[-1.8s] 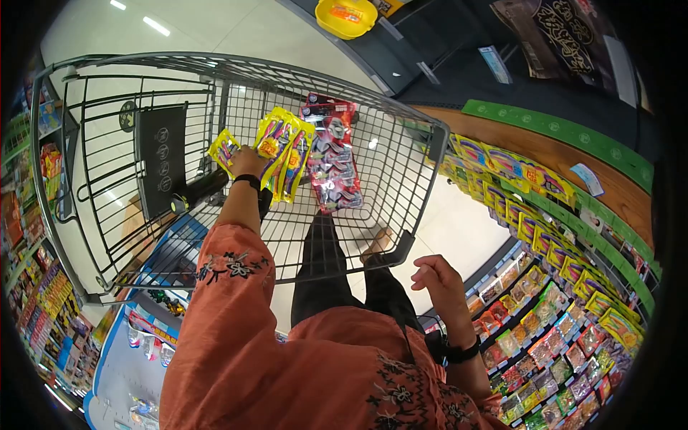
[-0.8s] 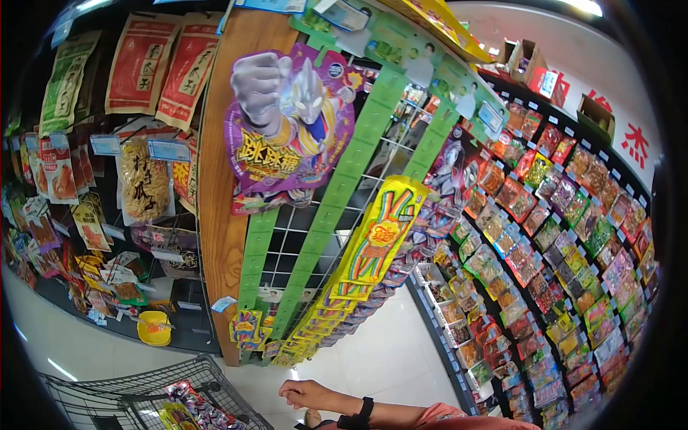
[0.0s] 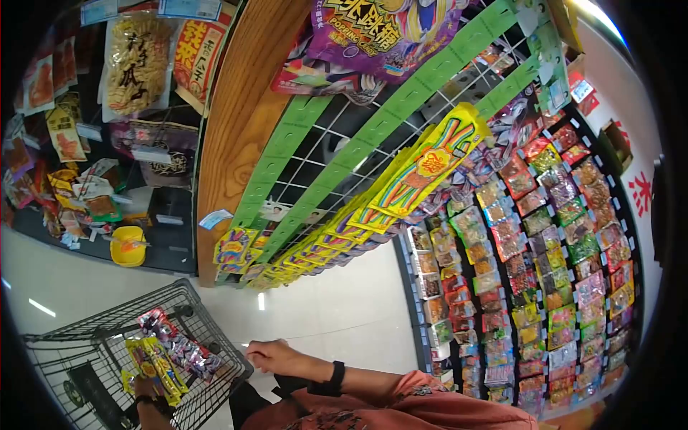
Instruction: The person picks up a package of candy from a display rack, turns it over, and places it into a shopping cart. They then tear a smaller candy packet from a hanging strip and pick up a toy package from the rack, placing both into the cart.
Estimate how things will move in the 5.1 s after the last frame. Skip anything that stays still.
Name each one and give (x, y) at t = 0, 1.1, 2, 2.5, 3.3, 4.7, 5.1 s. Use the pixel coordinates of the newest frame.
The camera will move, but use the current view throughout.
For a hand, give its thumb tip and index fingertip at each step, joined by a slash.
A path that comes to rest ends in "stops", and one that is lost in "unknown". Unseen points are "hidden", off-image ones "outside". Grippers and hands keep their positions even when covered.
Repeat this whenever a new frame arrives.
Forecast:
left hand: (154, 382)/(145, 375) (157, 354)/(144, 348) (178, 326)/(151, 325) (171, 338)/(148, 328) (184, 336)/(187, 324) (199, 347)/(193, 343) (237, 334)/(230, 326)
right hand: (251, 357)/(248, 357) (226, 364)/(226, 366) (222, 367)/(220, 368) (225, 367)/(223, 367) (238, 366)/(236, 368) (252, 358)/(248, 359) (305, 337)/(299, 339)

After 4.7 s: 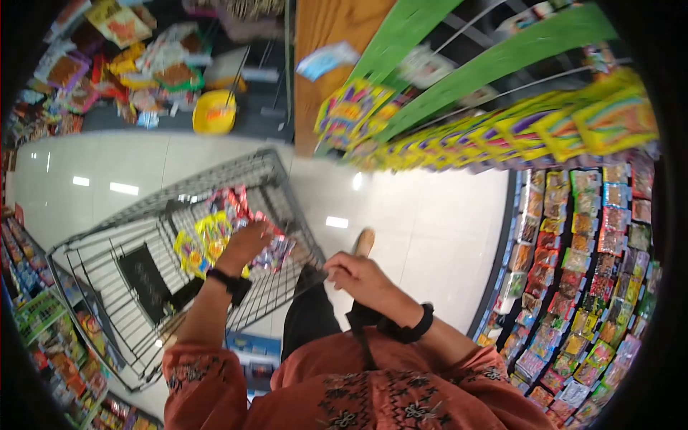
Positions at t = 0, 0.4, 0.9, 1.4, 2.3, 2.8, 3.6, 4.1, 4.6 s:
yellow rainbow candy packet: (609, 124) (609, 124) (609, 124) (609, 124) (626, 88) hidden (589, 143) (496, 235) (487, 246)
left hand: (271, 236)/(266, 230) (322, 240)/(317, 225) (585, 154)/(567, 95) (632, 156)/(630, 109) unknown
right hand: (333, 272)/(327, 270) (415, 270)/(407, 268) (578, 222)/(568, 204) (634, 183)/(632, 162) (645, 181)/(650, 160) unknown

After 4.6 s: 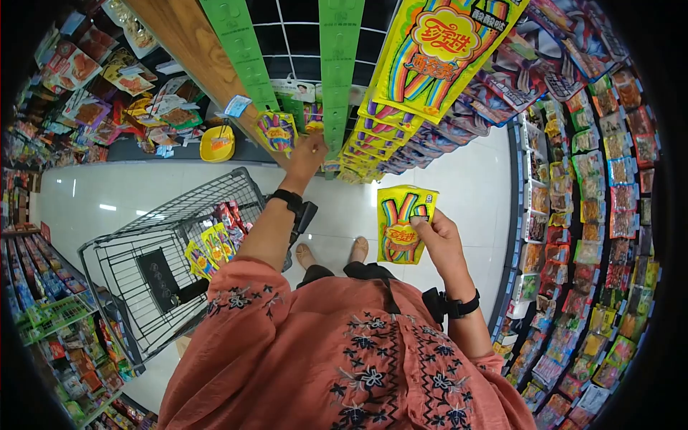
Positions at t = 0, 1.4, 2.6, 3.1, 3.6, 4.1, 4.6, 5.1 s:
yellow rainbow candy packet: (404, 226) (359, 259) (367, 288) (362, 285) (369, 283) (362, 283) (345, 254) (345, 223)
green plastic hanging strip: (338, 64) (329, 49) (329, 114) (320, 127) (319, 131) (318, 131) (329, 126) (338, 54)
left hand: (324, 147)/(322, 141) (348, 210)/(352, 215) (346, 220)/(352, 216) (342, 214)/(347, 208) (342, 214)/(347, 211) (339, 214)/(344, 209) (335, 213)/(336, 216) (325, 189)/(324, 188)
right hand: (416, 219)/(409, 214) (365, 254)/(360, 232) (361, 255)/(358, 235) (364, 250)/(361, 249) (360, 235)/(357, 247) (359, 235)/(357, 248) (349, 237)/(350, 238) (366, 230)/(362, 226)

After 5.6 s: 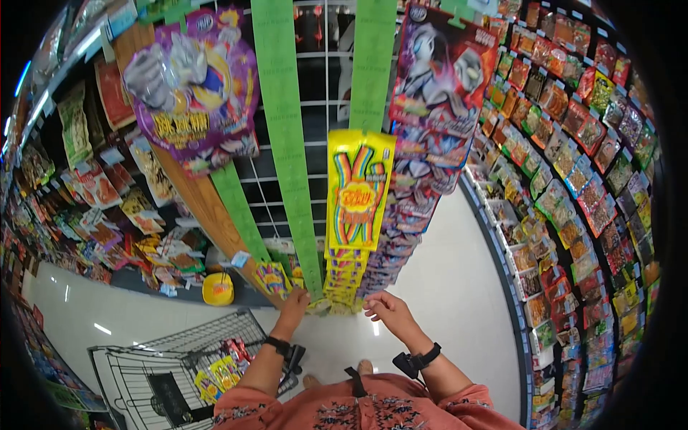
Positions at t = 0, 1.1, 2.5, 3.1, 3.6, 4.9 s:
yellow rainbow candy packet: (357, 196) (357, 196) (367, 170) (377, 294) (381, 319) (340, 347)
green plastic hanging strip: (287, 150) (274, 90) (274, 90) (274, 90) (299, 218) (300, 276)
left hand: (308, 294)/(305, 293) (370, 98)/(369, 62) (346, 127)/(346, 131) (356, 296)/(357, 296) (303, 280)/(300, 276) (325, 319)/(330, 323)
right hand: (372, 303)/(367, 300) (390, 250)/(386, 232) (417, 206)/(398, 196) (392, 268)/(383, 265) (385, 306)/(379, 305) (341, 334)/(339, 337)

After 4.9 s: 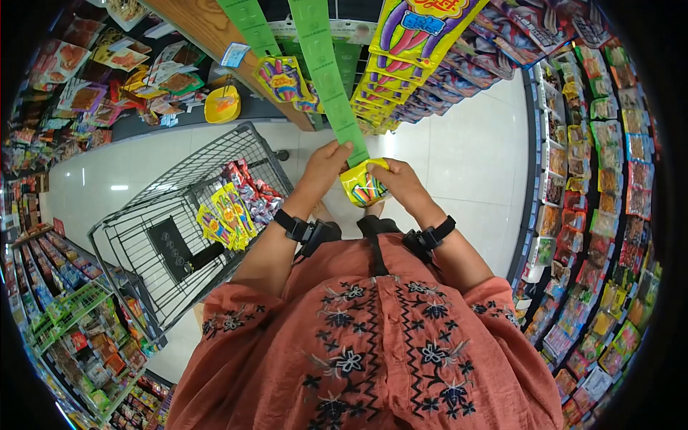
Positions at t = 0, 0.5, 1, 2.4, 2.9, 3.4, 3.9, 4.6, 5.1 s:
green plastic hanging strip: (326, 70) (325, 71) (320, 78) (318, 91) (317, 93) (321, 93) (321, 93) (331, 93) (335, 92)
left hand: (352, 144)/(358, 151) (352, 146)/(358, 146) (348, 148)/(355, 151) (356, 163)/(361, 158) (352, 161)/(358, 156) (357, 168)/(361, 158) (354, 172)/(360, 156) (354, 166)/(359, 153) (353, 166)/(356, 155)

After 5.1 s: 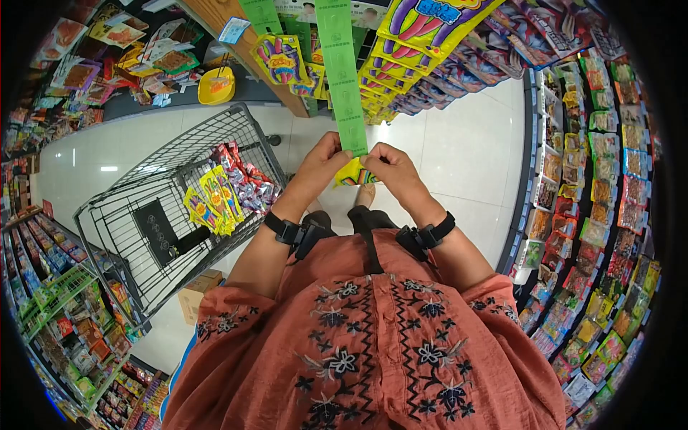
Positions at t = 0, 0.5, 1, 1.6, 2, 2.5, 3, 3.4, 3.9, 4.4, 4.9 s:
yellow rainbow candy packet: (354, 172) (358, 176) (356, 175) (358, 172) (354, 169) (354, 169) (352, 167) (352, 158) (340, 127) (340, 127) hidden
green plastic hanging strip: (341, 70) (355, 75) (354, 77) (357, 78) (351, 78) (355, 78) (350, 75) (363, 57) (406, 42) (414, 62) (379, 38)
left hand: (350, 153)/(353, 142) (354, 155)/(358, 148) (353, 155)/(354, 150) (351, 162)/(344, 166) (349, 166)/(345, 170) (345, 163)/(342, 167) (343, 164)/(337, 166) (341, 159)/(333, 158) (224, 158)/(226, 162) (226, 180)/(227, 181) (234, 168)/(234, 161)
right hand: (364, 159)/(370, 168) (365, 162)/(371, 171) (365, 159)/(371, 170) (368, 158)/(370, 169) (366, 158)/(369, 167) (364, 159)/(367, 166) (362, 152)/(359, 156) (359, 147)/(357, 150) (351, 127)/(351, 130) (357, 111)/(355, 111) (357, 141)/(359, 137)

